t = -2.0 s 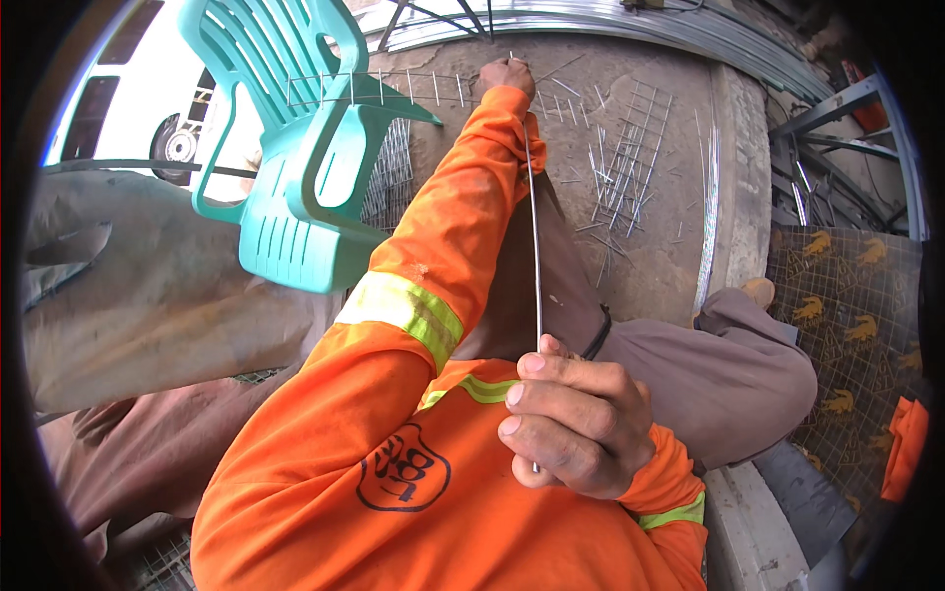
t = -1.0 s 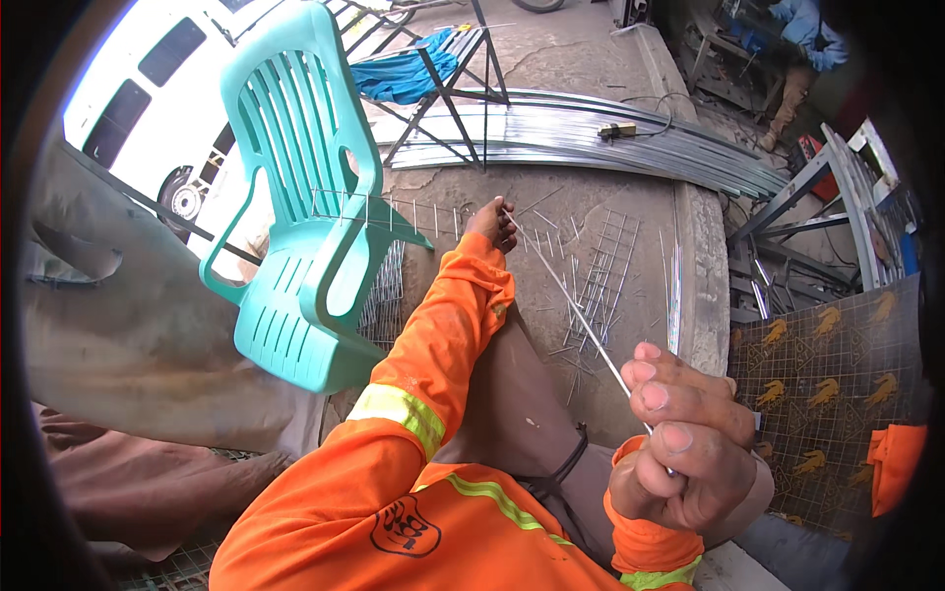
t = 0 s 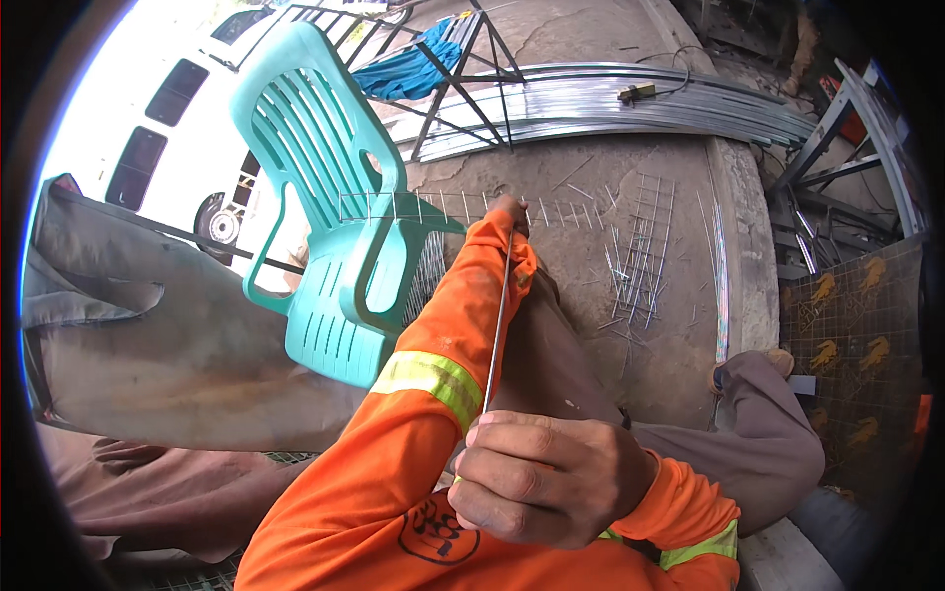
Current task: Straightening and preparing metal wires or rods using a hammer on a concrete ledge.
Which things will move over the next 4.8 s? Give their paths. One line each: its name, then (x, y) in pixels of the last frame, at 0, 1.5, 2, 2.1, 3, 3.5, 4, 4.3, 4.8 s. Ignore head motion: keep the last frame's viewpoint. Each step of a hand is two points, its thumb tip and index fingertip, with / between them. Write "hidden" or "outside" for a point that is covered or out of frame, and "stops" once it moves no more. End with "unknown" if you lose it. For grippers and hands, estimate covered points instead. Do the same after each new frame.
long thin metal rod: (499, 328) (512, 311) (559, 326) (571, 328) (589, 317) (602, 310) (626, 293) (642, 279) (665, 288)
left hand: (520, 212)/(518, 211) (530, 192)/(539, 196) (538, 186)/(545, 195) (539, 188)/(546, 195) (538, 195)/(545, 190) (526, 189)/(535, 192) (527, 176)/(544, 191) (526, 177)/(548, 189) (524, 175)/(557, 186)
right hand: (481, 495)/(473, 496) (523, 484)/(542, 471) (582, 470)/(602, 458) (594, 458)/(617, 449) (617, 439)/(628, 436) (637, 423)/(648, 421) (674, 416)/(707, 400) (725, 413)/(743, 381) (738, 417)/(780, 387)

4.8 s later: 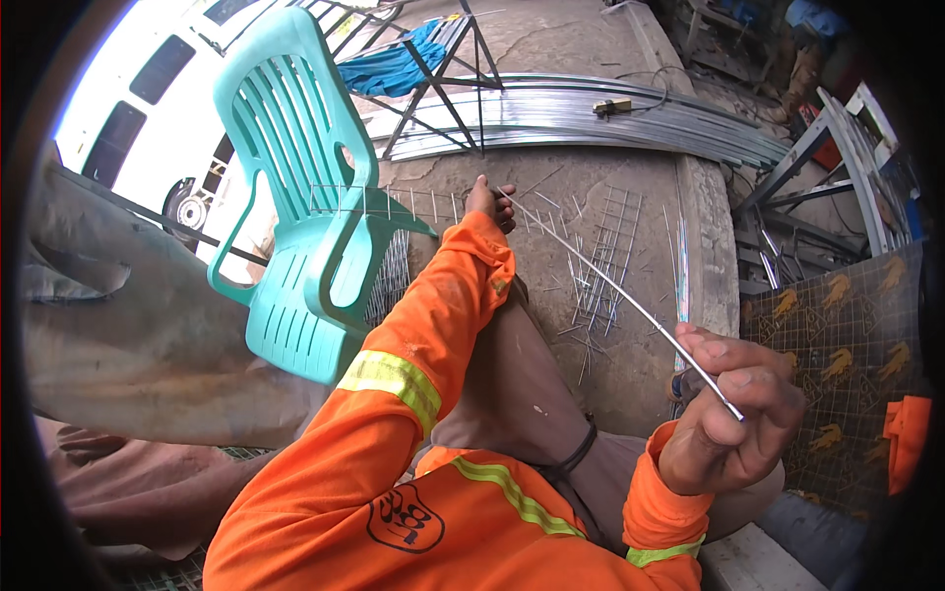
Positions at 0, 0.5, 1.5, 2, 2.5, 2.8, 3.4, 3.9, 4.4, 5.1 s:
long thin metal rod: (617, 288) (606, 309) (512, 319) (470, 298) (475, 295) (557, 250) (509, 202) (522, 203) (596, 182) (682, 191)
left hand: (481, 177)/(512, 189) (498, 175)/(504, 184) (493, 194)/(501, 196) (464, 195)/(466, 195) (472, 182)/(491, 194) (560, 181)/(571, 185) (511, 174)/(520, 168) (515, 177)/(527, 172) (598, 203)/(601, 202) (658, 238)/(650, 234)
right hand: (694, 405)/(735, 376) (680, 499)/(717, 411) (506, 497)/(529, 451) (514, 494)/(542, 462) (541, 438)/(563, 401) (523, 402)/(523, 375) (475, 419)/(484, 386) (588, 410)/(604, 376) (690, 355)/(696, 338) (665, 331)/(670, 333)

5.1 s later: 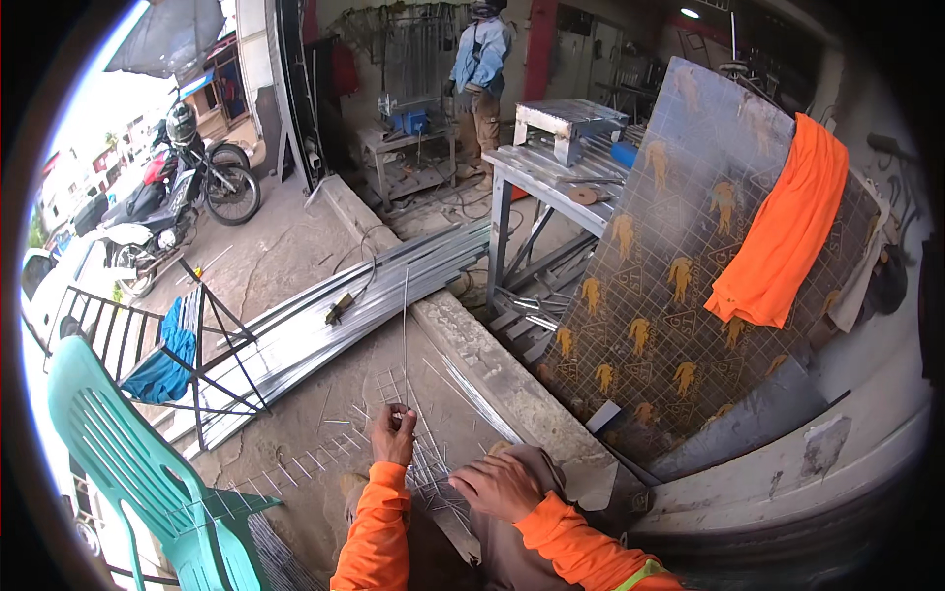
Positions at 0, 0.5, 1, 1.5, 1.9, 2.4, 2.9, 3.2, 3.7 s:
long thin metal rod: (405, 362) (430, 337) (434, 324) (407, 332) (422, 319) (419, 328) (426, 324) (407, 331) (407, 330)
left hand: (412, 412)/(406, 412) (409, 401)/(403, 402) (409, 402)/(403, 401) (395, 399)/(390, 399) (399, 395)/(393, 394) (401, 398)/(395, 397) (405, 396)/(399, 394) (396, 400)/(390, 400) (396, 400)/(391, 398)
right hand: (457, 479)/(464, 475) (380, 537)/(283, 567) unknown

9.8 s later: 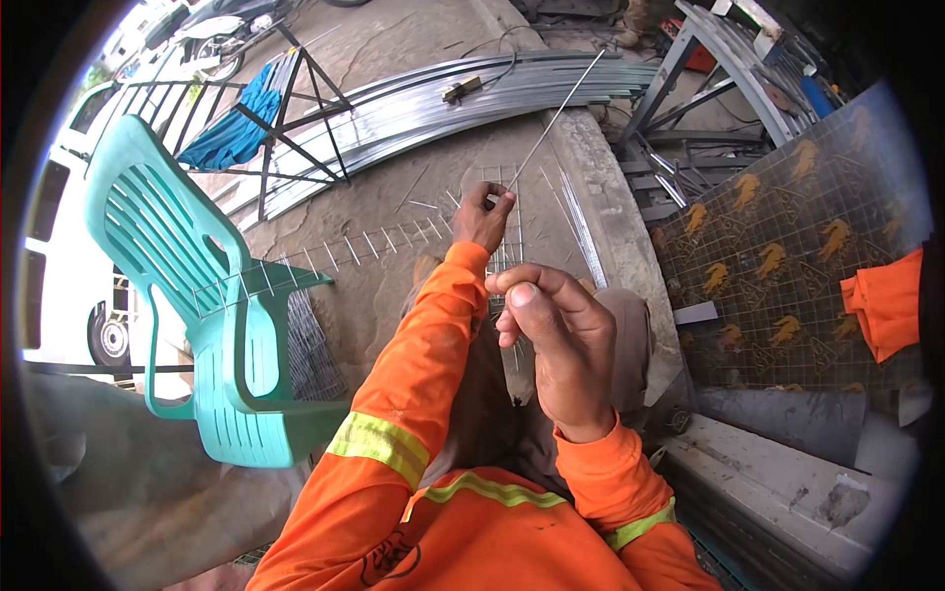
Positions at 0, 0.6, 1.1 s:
right hand: (521, 295)/(501, 281) (524, 300)/(498, 274) (547, 292)/(504, 262)

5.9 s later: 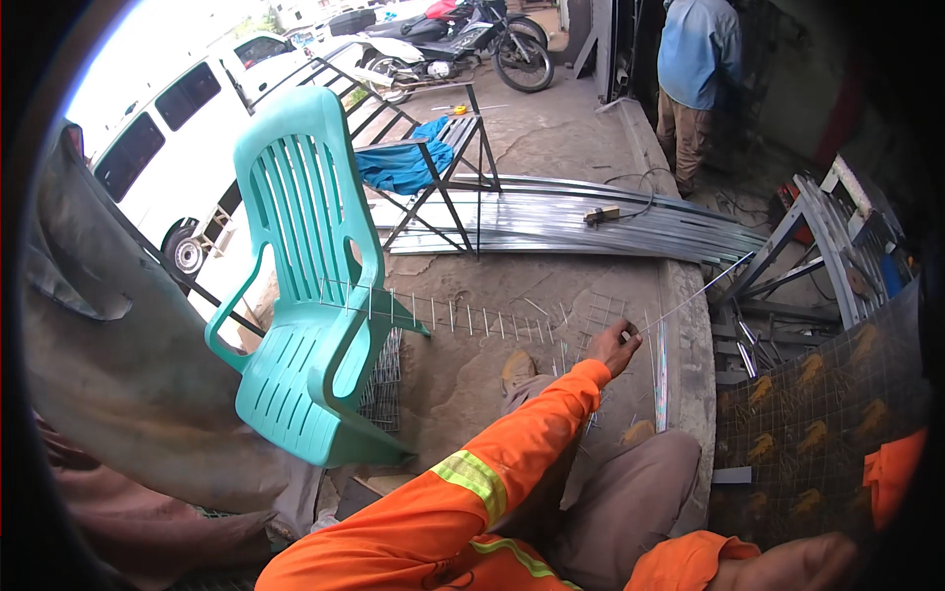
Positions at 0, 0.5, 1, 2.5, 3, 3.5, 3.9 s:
long thin metal rod: (697, 293) (702, 297) (702, 305) (702, 311) (702, 308) (708, 324) (703, 306)

